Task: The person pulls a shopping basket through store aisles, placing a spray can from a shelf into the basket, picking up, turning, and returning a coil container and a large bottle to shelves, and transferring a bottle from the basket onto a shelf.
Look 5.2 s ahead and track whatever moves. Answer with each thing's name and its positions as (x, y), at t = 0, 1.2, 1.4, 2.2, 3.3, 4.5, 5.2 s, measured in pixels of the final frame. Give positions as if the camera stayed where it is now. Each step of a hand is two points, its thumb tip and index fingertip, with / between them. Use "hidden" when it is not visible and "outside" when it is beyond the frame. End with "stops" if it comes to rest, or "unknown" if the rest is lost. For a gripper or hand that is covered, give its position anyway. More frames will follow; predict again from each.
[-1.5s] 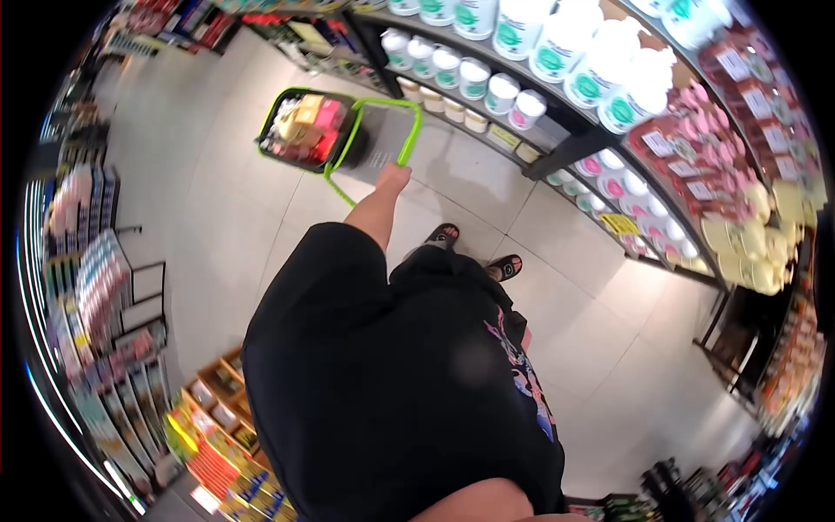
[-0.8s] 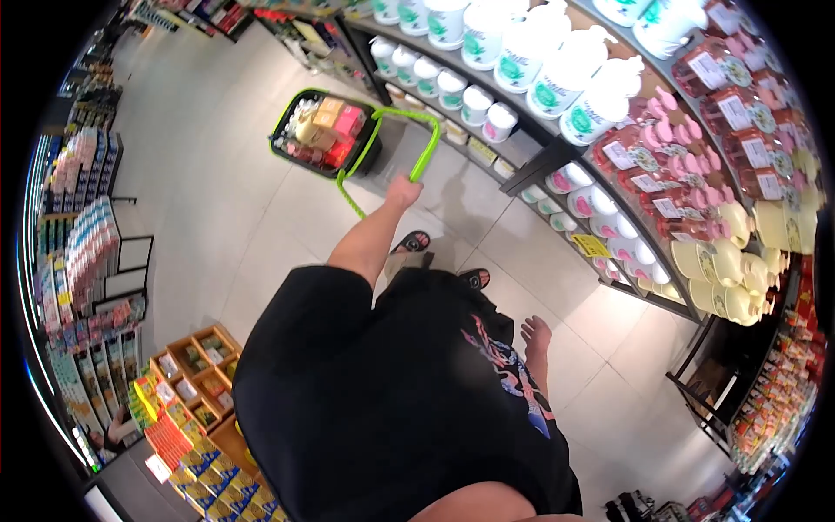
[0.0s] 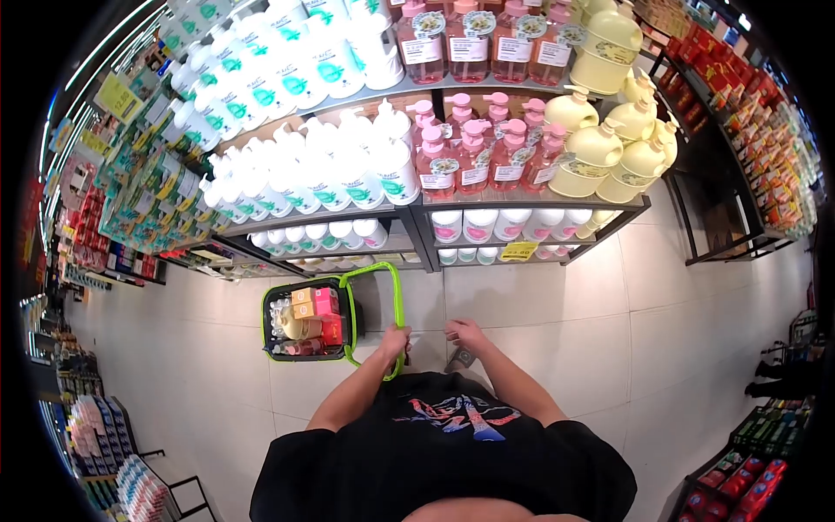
black shopping basket with green handle: (309, 320) (326, 319) stops
pink pump bottle: (304, 348) (304, 348) (304, 348) (291, 335) (294, 326) (276, 335) (225, 358)
left hand: (410, 328)/(407, 332) (447, 373)/(448, 370) (411, 356)/(414, 357) (314, 353)/(310, 359) (319, 343)/(318, 350) (341, 336)/(341, 298) (301, 337)/(350, 289)
right hand: (451, 321)/(448, 324) (446, 340)/(443, 349) (471, 339)/(472, 347) (403, 352)/(406, 354) (407, 367)/(409, 369) (363, 349)/(365, 313) (344, 360)/(370, 322)

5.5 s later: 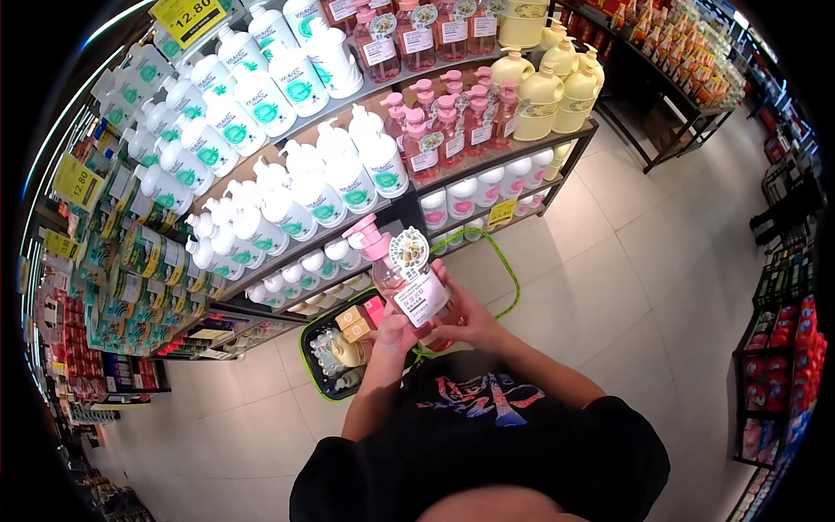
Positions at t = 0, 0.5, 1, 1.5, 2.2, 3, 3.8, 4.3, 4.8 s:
pink pump bottle: (408, 281) (433, 287) (475, 289) (601, 277) (656, 229) (651, 131) (658, 108) (656, 103) (648, 94)
left hand: (406, 318)/(421, 260) (433, 305)/(430, 276) (472, 301)/(478, 278) (602, 274)/(597, 265) (657, 223)/(655, 224) (651, 125)/(648, 126) (665, 106)/(653, 101) (665, 103)/(652, 98) (656, 92)/(644, 89)
right hand: (436, 332)/(440, 274) (441, 340)/(444, 302) (473, 328)/(480, 302) (605, 300)/(602, 284) (662, 242)/(656, 236) (660, 139)/(652, 140) (667, 118)/(655, 115) (667, 113)/(653, 111) (657, 104)/(646, 101)

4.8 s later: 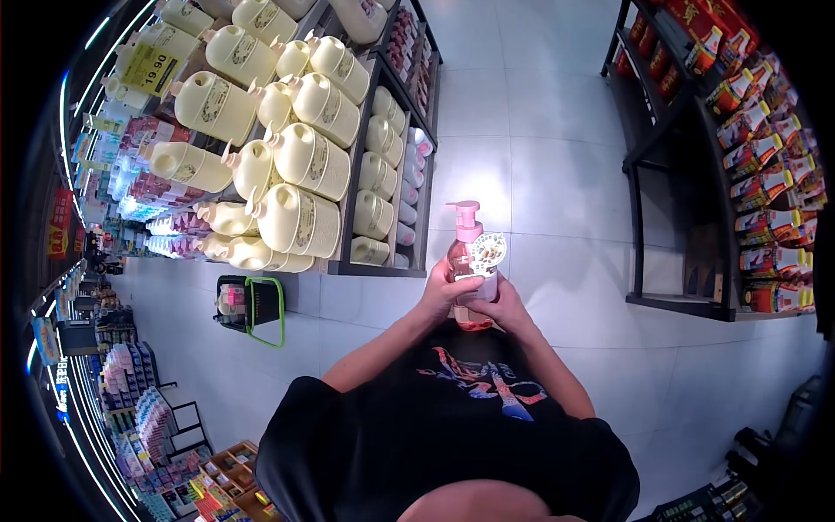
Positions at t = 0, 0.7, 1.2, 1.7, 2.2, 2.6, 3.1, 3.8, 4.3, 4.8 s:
pink pump bottle: (472, 269) (488, 70) (480, 11) outside outside outside outside hidden hidden hidden
left hand: (480, 280)/(476, 252) (495, 68)/(490, 60) (489, 9)/(476, 6) outside outside outside outside (446, 3)/(436, 5) (446, 1)/(435, 3) (454, 11)/(449, 18)
right hand: (469, 303)/(476, 273) (492, 95)/(499, 83) (487, 23)/(489, 17) outside outside outside (423, 2)/outside (417, 11)/(416, 7) (420, 10)/(418, 5) (480, 34)/(475, 36)

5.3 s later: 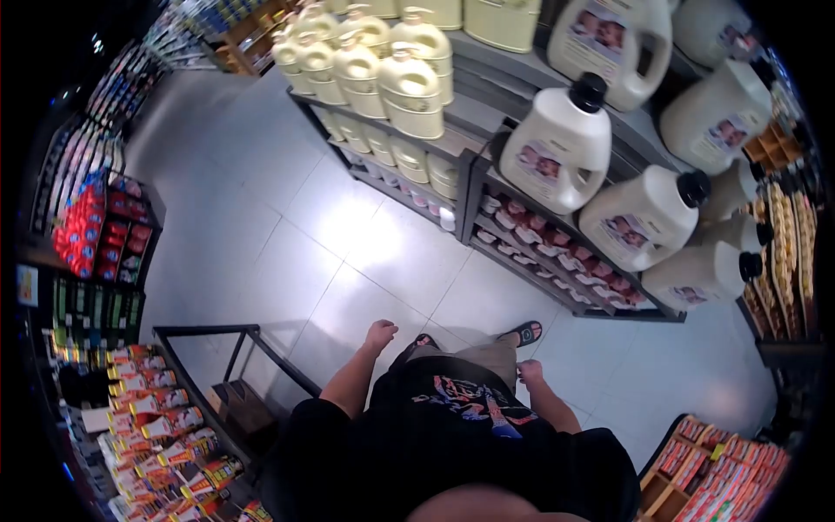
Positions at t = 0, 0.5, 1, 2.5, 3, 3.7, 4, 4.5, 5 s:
left hand: (396, 328)/(394, 327) (336, 354)/(339, 356) (248, 260)/(252, 261) (150, 53)/(163, 43) (167, 37)/(177, 30) (181, 19)/(189, 13) (203, 3)/outside outside (295, 2)/(302, 0)
right hand: (517, 363)/(516, 369) (434, 293)/(437, 292) (347, 211)/(351, 212) (287, 119)/(290, 122) (283, 109)/(286, 113) (265, 97)/(268, 100) (280, 86)/(282, 92) (307, 54)/(309, 57) (311, 48)/(313, 52)

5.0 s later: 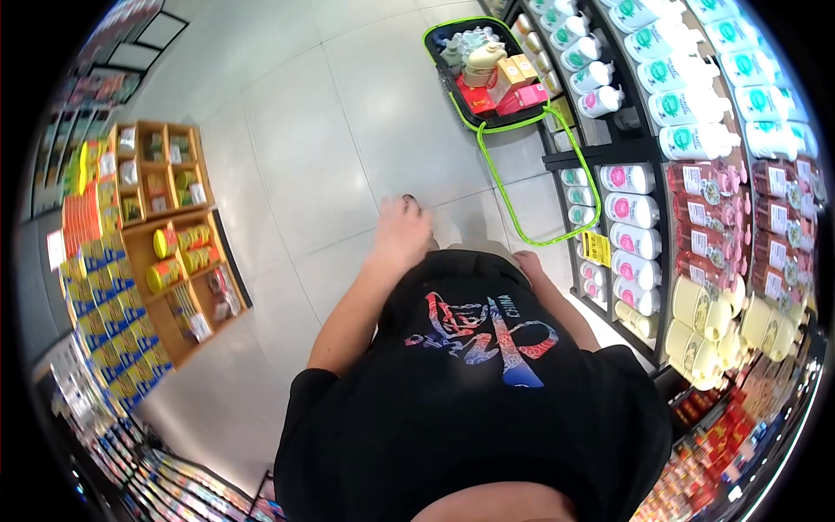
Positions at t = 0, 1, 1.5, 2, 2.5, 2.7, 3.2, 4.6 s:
left hand: (436, 241)/(428, 214) (484, 71)/(477, 63) (501, 58)/(500, 54) (467, 30)/(465, 30) (403, 50)/(394, 52) (396, 54)/(388, 59) (476, 89)/(469, 90) (436, 160)/(436, 160)
right hand: (511, 258)/(511, 257) (518, 166)/(514, 167) (499, 170)/(496, 173) (482, 111)/(479, 117) (494, 164)/(504, 168) (496, 187)/(508, 186) (508, 222)/(510, 221) (435, 203)/(438, 207)

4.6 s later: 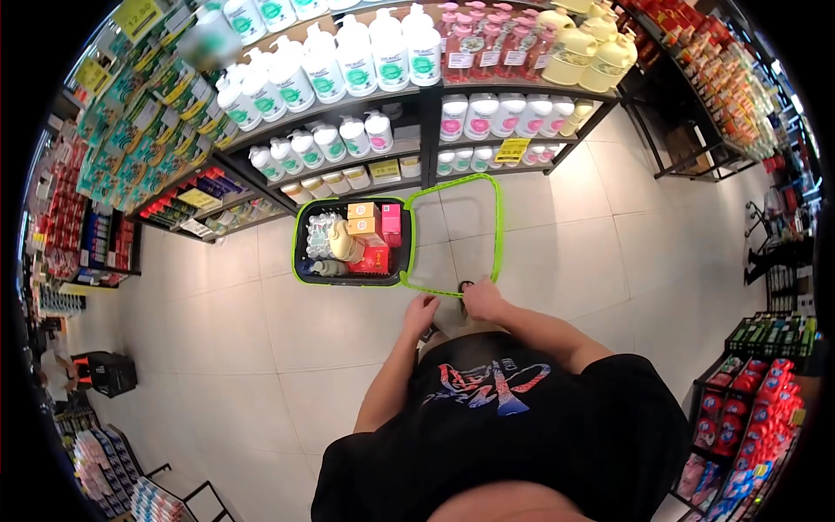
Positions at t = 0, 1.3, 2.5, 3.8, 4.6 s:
black shopping basket with green handle: (352, 241) (384, 233) (514, 214) (619, 182) (627, 169)
left hand: (437, 300)/(435, 299) (526, 234)/(520, 239) (625, 228)/(625, 231) (684, 166)/(685, 169) (680, 149)/(683, 153)
right hand: (475, 307)/(478, 305) (610, 312)/(606, 316) (685, 253)/(682, 254) (707, 221)/(705, 222) (689, 156)/(687, 157)

